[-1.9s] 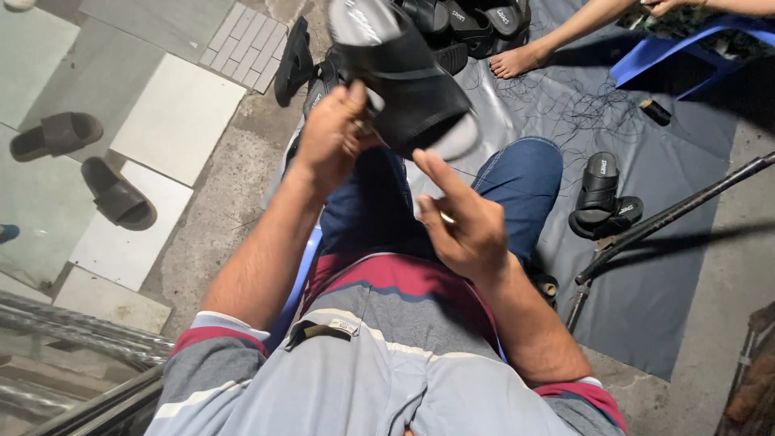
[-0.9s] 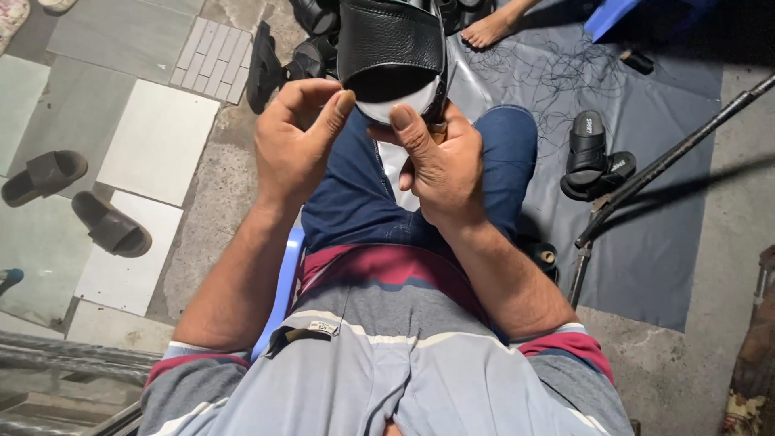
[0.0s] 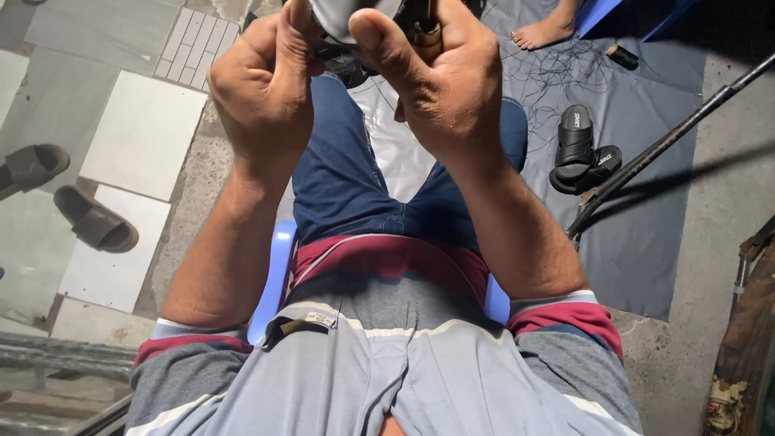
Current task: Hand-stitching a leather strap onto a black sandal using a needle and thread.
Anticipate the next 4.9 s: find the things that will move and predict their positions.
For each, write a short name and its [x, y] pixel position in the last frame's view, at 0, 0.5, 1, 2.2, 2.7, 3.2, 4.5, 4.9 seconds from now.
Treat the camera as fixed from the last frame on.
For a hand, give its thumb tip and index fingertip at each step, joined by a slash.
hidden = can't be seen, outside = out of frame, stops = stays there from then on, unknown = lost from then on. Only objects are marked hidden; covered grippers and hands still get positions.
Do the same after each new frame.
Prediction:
black leather sandal: [357, 15] [394, 48] [425, 140] [414, 116] [427, 105] [427, 118] [427, 127] [426, 130]
wooden-handled stitching awl: [426, 34] [514, 39] [476, 135] [488, 148] [486, 136] [506, 152] [450, 119] [445, 117]
left hand: [299, 16]/[324, 45] [360, 102]/[336, 72] [395, 175]/[394, 166] [428, 155]/[418, 143] [429, 147]/[433, 152] [237, 165]/[243, 170] [452, 102]/[415, 103] [454, 103]/[417, 103]
right hand: [366, 23]/[396, 42] [465, 32]/[476, 85] [462, 75]/[459, 129] [455, 156]/[456, 142] [469, 126]/[468, 120] [495, 135]/[493, 130] [467, 128]/[455, 117] [464, 124]/[450, 113]

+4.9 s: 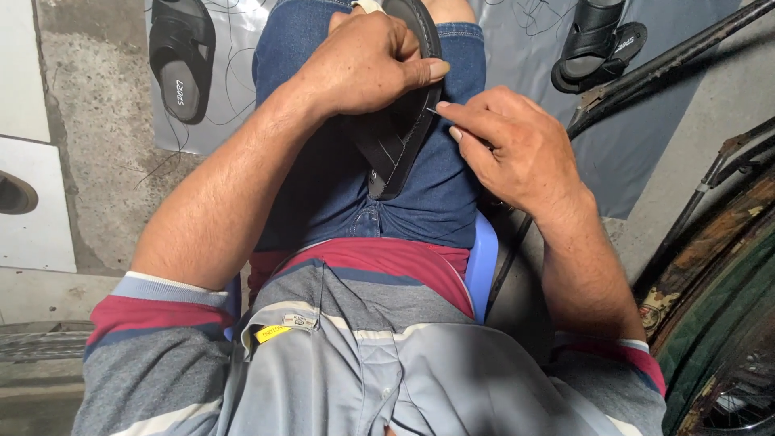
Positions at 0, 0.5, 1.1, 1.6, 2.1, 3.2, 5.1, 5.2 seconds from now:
black leather sandal: [402, 115] [405, 114] [405, 135] [414, 74] [394, 102] [399, 88] stops
wooden-handled stitching awl: [432, 111] [432, 104] hidden hidden hidden hidden [760, 140] [751, 97]
left hand: [447, 66]/[387, 76] [454, 68]/[396, 79] [470, 77]/[430, 81] [403, 122]/[398, 75] [351, 175]/[355, 157] [399, 130]/[374, 120] [409, 159]/[409, 149] [399, 160]/[393, 131]
right hand: [462, 126]/[441, 108] [462, 128]/[439, 102] [456, 116]/[448, 107] [442, 119]/[445, 99] [445, 122]/[429, 101] [434, 102]/[447, 100] [649, 129]/[670, 160] [752, 67]/outside

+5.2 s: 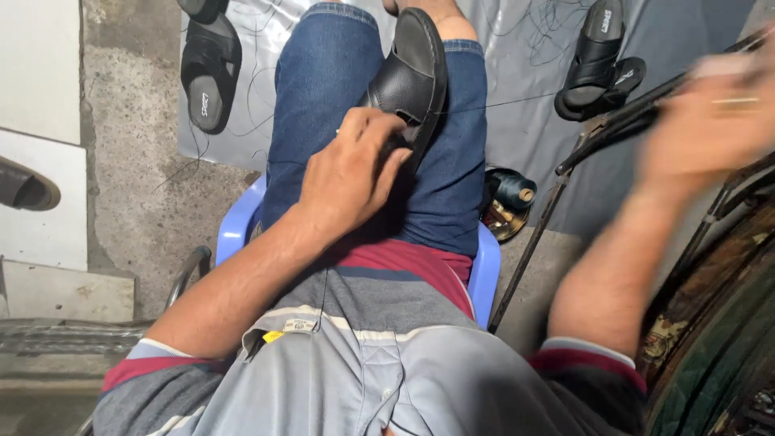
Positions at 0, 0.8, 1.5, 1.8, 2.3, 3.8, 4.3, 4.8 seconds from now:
wooden-handled stitching awl: [734, 102] [480, 121] [513, 138] [499, 137] [474, 136] [437, 99] hidden hidden
black sewing thread: [515, 102] [440, 111] [438, 118] [436, 121] [435, 126] hidden hidden hidden
left hand: [405, 153]/[401, 128] [404, 160]/[392, 144] [297, 161]/[322, 157] [253, 131]/[248, 107] [405, 154]/[397, 121] [412, 114]/[412, 114] [424, 120]/[428, 109] [426, 122]/[430, 113]
right hand: [733, 74]/[773, 29] [452, 114]/[451, 109] [479, 135]/[481, 133] [562, 126]/[557, 95] [444, 132]/[447, 121] [475, 112]/[444, 95] [461, 97]/[443, 85] [450, 88]/[442, 83]

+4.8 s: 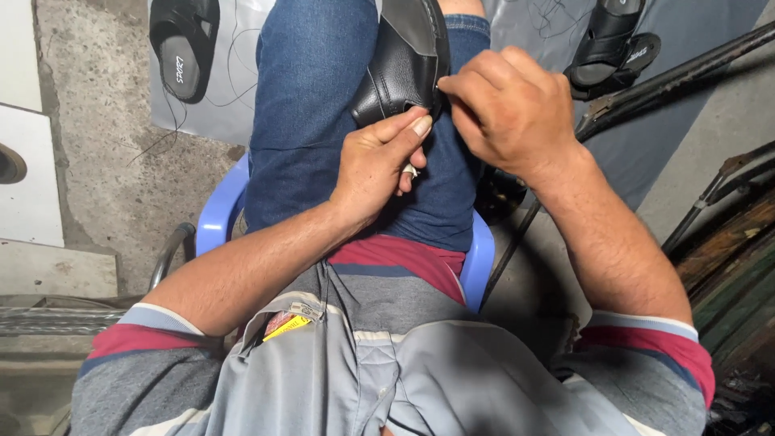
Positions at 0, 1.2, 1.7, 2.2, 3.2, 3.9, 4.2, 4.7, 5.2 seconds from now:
black leather sandal: [402, 70] [410, 80] [406, 77] [402, 71] [416, 60] [413, 70] [412, 68] [409, 72] [408, 80]
wooden-handled stitching awl: hidden hidden hidden hidden hidden [502, 132] [470, 143] [463, 137] [469, 130]
left hand: [426, 123]/[431, 110] [417, 159]/[428, 148] [404, 142]/[388, 118] [414, 119]/[388, 108] [438, 139]/[435, 80] [416, 133]/[422, 124] [425, 136]/[433, 131] [421, 159]/[425, 157] [400, 163]/[406, 149]
right hand: [456, 87]/[447, 82] [458, 104]/[455, 91] [456, 102]/[452, 91] [457, 97]/[463, 90] [504, 125]/[471, 88] [457, 123]/[458, 117] [444, 129]/[436, 121] [445, 133]/[449, 122] unknown

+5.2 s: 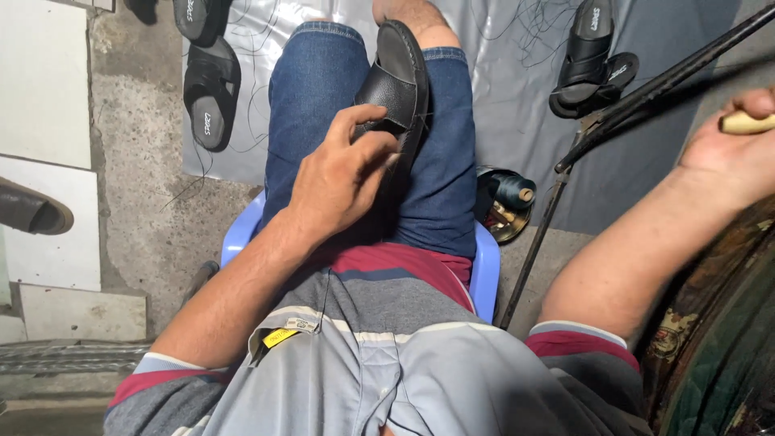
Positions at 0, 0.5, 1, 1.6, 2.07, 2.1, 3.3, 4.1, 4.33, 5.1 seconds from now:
black leather sandal: [395, 99] [377, 116] [382, 115] [380, 121] [380, 121] [380, 121] [382, 149] [390, 142] [392, 140] [388, 181]
wooden-handled stitching awl: [450, 133] [454, 126] [460, 120] [450, 132] [460, 187] [448, 189] [426, 186] [441, 176] [502, 143] [427, 116]
left hand: [390, 162]/[393, 149] [354, 166]/[357, 164] [383, 175]/[370, 151] [363, 167]/[370, 154] [256, 140]/[221, 96] [292, 147]/[263, 95] [389, 171]/[376, 152] [405, 139]/[392, 137] [402, 142]/[395, 145] [397, 177]/[394, 165]

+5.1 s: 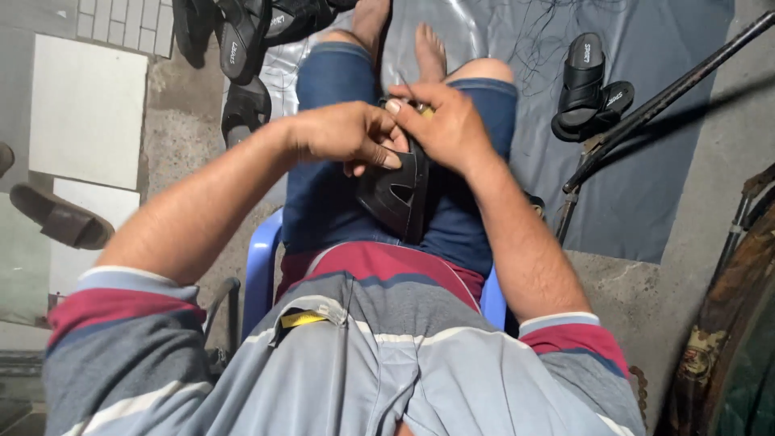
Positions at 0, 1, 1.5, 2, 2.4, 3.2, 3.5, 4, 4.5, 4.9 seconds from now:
black leather sandal: [395, 176] [397, 160] [396, 160] [396, 157] [394, 157] [399, 144] [396, 143] [400, 136] [399, 150] [398, 151]
wooden-handled stitching awl: [425, 110] [428, 101] [427, 102] [429, 102] [426, 103] [452, 92] [463, 88] [461, 81] [450, 90] [449, 89]
left hand: [400, 161]/[398, 151] [395, 127]/[388, 114] [380, 126]/[379, 118] [301, 102]/[302, 121] [367, 141]/[364, 113] [390, 167]/[376, 117] [375, 97]/[365, 61] [398, 102]/[397, 105] [394, 168]/[403, 145] [396, 157]/[397, 157]
right hand: [396, 99]/[394, 87] [404, 87]/[401, 75] [403, 87]/[398, 76] [404, 84]/[400, 76] [400, 87]/[397, 78] [453, 102]/[438, 71] [451, 87]/[443, 72] [443, 76]/[446, 77] [434, 85]/[436, 81] [429, 77]/[435, 81]

